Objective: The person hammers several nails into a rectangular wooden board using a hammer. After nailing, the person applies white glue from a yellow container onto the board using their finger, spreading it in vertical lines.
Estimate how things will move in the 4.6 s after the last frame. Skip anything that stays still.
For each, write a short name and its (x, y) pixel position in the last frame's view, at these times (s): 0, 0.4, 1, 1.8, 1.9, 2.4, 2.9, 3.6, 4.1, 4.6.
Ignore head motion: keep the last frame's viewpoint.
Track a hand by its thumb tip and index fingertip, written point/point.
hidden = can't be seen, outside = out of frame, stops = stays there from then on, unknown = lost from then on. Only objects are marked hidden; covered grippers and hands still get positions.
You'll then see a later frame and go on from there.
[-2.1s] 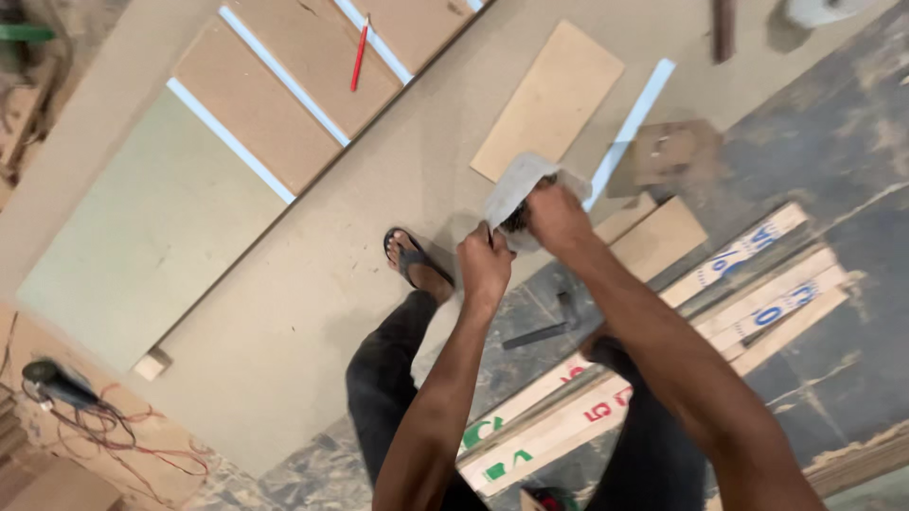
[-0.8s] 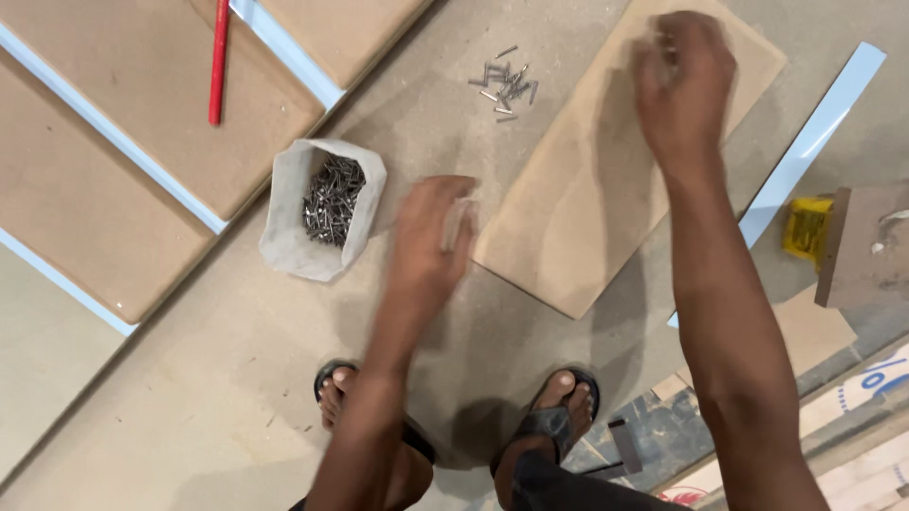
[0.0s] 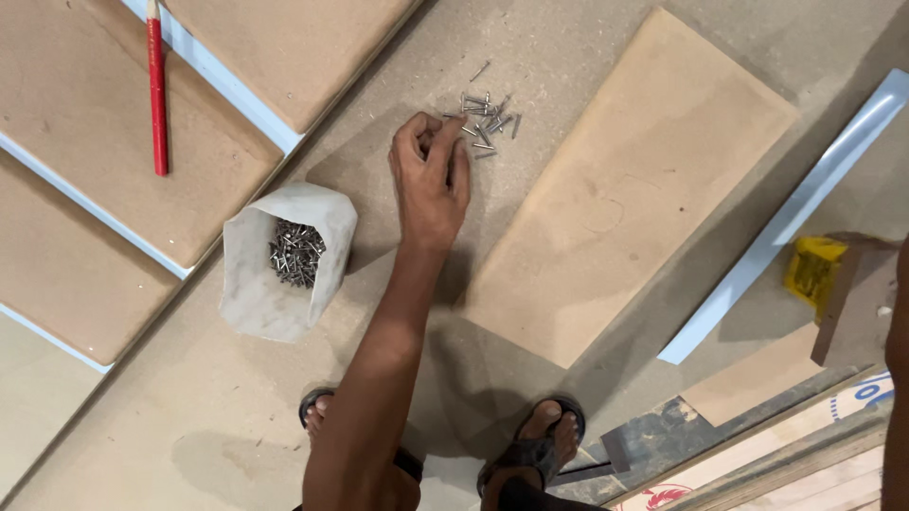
ball-peen hammer: hidden (859, 77) (756, 199) (742, 186) (745, 185) (742, 185) (751, 206) (758, 245) (864, 281) outside
small steel nail: hidden hidden hidden (640, 68) (644, 68) (678, 66) (690, 98) (668, 116) (677, 105) (677, 105)
left hand: (458, 147)/(455, 122) (461, 141)/(456, 123) (582, 132)/(597, 108) (604, 49)/(624, 28) (605, 54)/(612, 42) (641, 61)/(652, 44) (648, 86)/(652, 75) (631, 110)/(635, 97) (611, 158)/(618, 131) (587, 277)/(607, 243)

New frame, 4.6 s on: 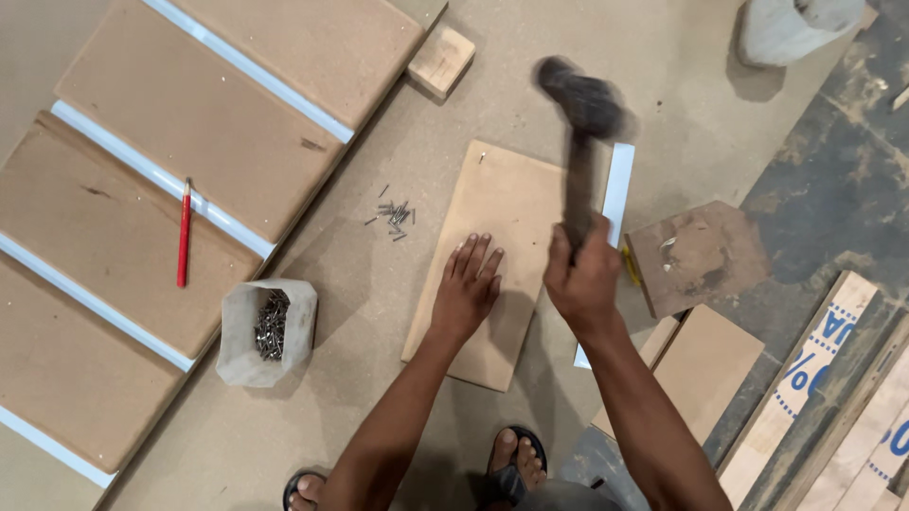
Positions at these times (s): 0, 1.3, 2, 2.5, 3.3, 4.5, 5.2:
ball-peen hammer: (579, 173) (604, 214) (605, 221) (594, 223) (744, 234) (546, 223) (539, 215)
small steel nail: hidden (505, 149) (580, 153) (575, 156) (568, 162) hidden hidden
left hand: (497, 279)/(498, 249) (495, 165)/(498, 153) (561, 167)/(561, 158) (555, 173)/(557, 161) (525, 274)/(528, 249) (447, 249)/(463, 217) (365, 212)/(365, 205)
right hand: (553, 229)/(569, 217) (590, 236)/(602, 235) (596, 250)/(607, 245) (594, 257)/(609, 251) (640, 260)/(652, 251) (529, 252)/(538, 253) (524, 240)/(530, 242)

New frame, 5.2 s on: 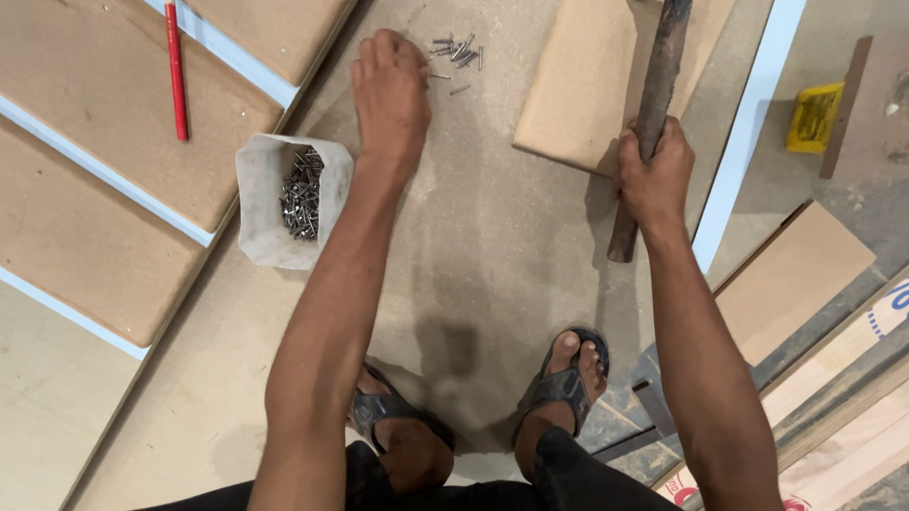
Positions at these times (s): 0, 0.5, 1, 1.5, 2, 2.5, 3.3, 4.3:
ball-peen hammer: (656, 97) (650, 102) (650, 99) (657, 90) (654, 96) (650, 97) (651, 121) (651, 179)
handful of steel nails: (456, 54) (456, 54) (450, 59) (464, 53) (450, 79) stops
small steel nail: hidden hidden hidden hidden hidden hidden (491, 165) (533, 122)
left hand: (416, 73)/(417, 64) (420, 93)/(435, 57) (429, 112)/(458, 74) (448, 51)/(451, 41) (438, 41)/(430, 28) (430, 48)/(431, 37) (486, 169)/(488, 160) (529, 127)/(531, 118)
right hand: (627, 132)/(634, 135) (624, 129)/(628, 130) (624, 131)/(629, 135) (628, 125)/(632, 128) (625, 123)/(632, 130) (624, 124)/(632, 130) (626, 141)/(631, 144) (624, 223)/(634, 218)

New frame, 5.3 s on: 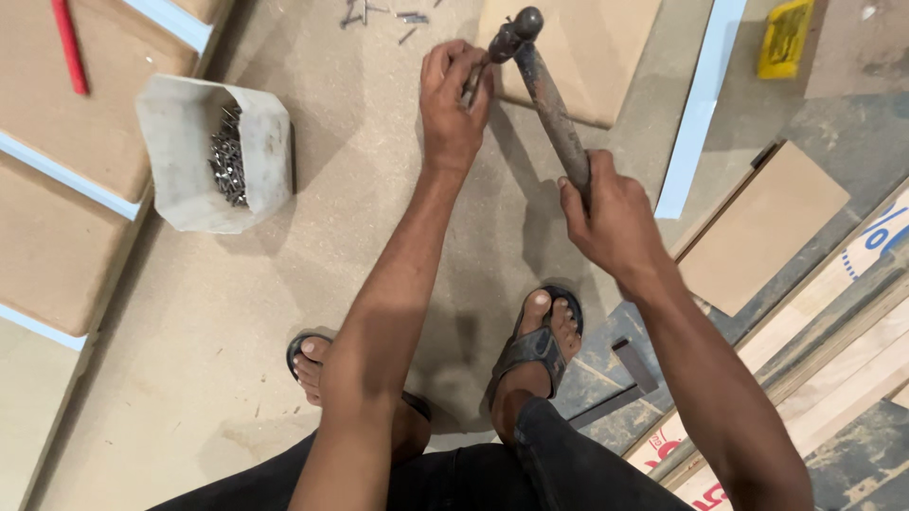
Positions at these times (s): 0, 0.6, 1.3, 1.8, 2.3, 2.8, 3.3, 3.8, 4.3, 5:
ball-peen hammer: (558, 125) (548, 131) (592, 106) (618, 104) (650, 121) (667, 172) (649, 185) (644, 161) (631, 164) (668, 124)
small steel nail: hidden hidden hidden hidden hidden (618, 74) (619, 77) (620, 72) (540, 133) (540, 133)
left hand: (488, 74)/(482, 56) (482, 121)/(477, 91) (465, 106)/(457, 77) outside unknown
right hand: (565, 181)/(583, 161) (555, 185)/(573, 169) (577, 155)/(597, 148) (597, 144)/(608, 151) (625, 157)/(629, 168) (642, 204)/(645, 212) (634, 219)/(642, 213) (634, 206)/(655, 201) (625, 203)/(651, 185) (630, 182)/(649, 178)

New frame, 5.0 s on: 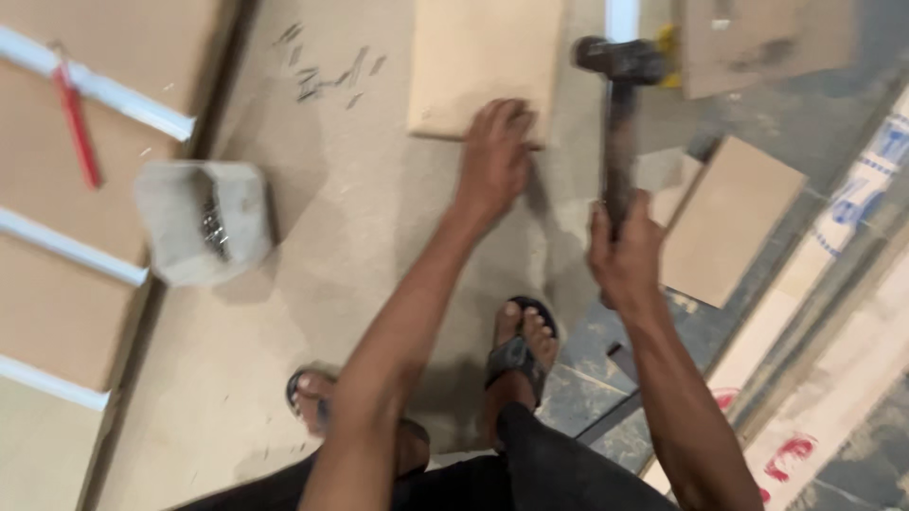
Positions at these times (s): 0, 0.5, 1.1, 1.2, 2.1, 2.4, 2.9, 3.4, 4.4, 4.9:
ball-peen hammer: (619, 149) (576, 122) (537, 43) (536, 43) (535, 48) (535, 49) (532, 56) (531, 60) (623, 36) (609, 49)
left hand: (518, 146)/(524, 113) (518, 201)/(523, 177) (337, 112)/(310, 71) (340, 116)/(316, 75) (363, 77)/(358, 51) (358, 36)/(352, 26) (429, 33)/(430, 24) (434, 31)/(433, 26) (452, 60)/(415, 22) (442, 112)/(401, 71)
right hand: (596, 204)/(613, 198) (556, 168)/(563, 172) (519, 73)/(529, 85) (519, 72)/(528, 83) (518, 73)/(523, 84) (519, 73)/(525, 85) (513, 80)/(523, 96) (520, 87)/(519, 90) (549, 102)/(572, 74) (531, 121)/(552, 101)

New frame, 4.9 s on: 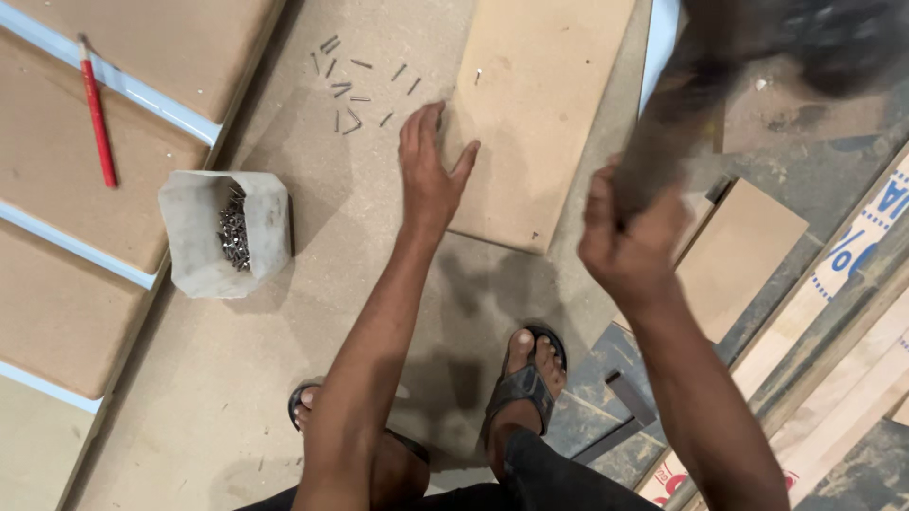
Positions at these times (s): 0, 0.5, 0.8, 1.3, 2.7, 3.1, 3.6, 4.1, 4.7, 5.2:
ball-peen hammer: (675, 121) (593, 108) (619, 116) (592, 76) (583, 70) (623, 106) (651, 173) (648, 165) (615, 158) (614, 148)
small steel nail: hidden hidden hidden (411, 126) (408, 129) (479, 117) (568, 66) (575, 77) (571, 85) hidden
left hand: (476, 145)/(439, 102) (424, 112)/(413, 85) (427, 68)/(423, 59) (410, 136)/(404, 117) (405, 133)/(408, 128) (479, 124)/(472, 115) (564, 76)/(565, 64) (569, 83)/(570, 72) (565, 94)/(568, 82) (526, 104)/(543, 80)
right hand: (584, 180)/(607, 161) (576, 152)/(591, 148) (591, 167)/(600, 168) (575, 114)/(579, 119) (558, 99)/(562, 99) (592, 147)/(594, 149) (629, 209)/(634, 213) (629, 207)/(635, 212) (616, 208)/(637, 194) (609, 194)/(629, 185)

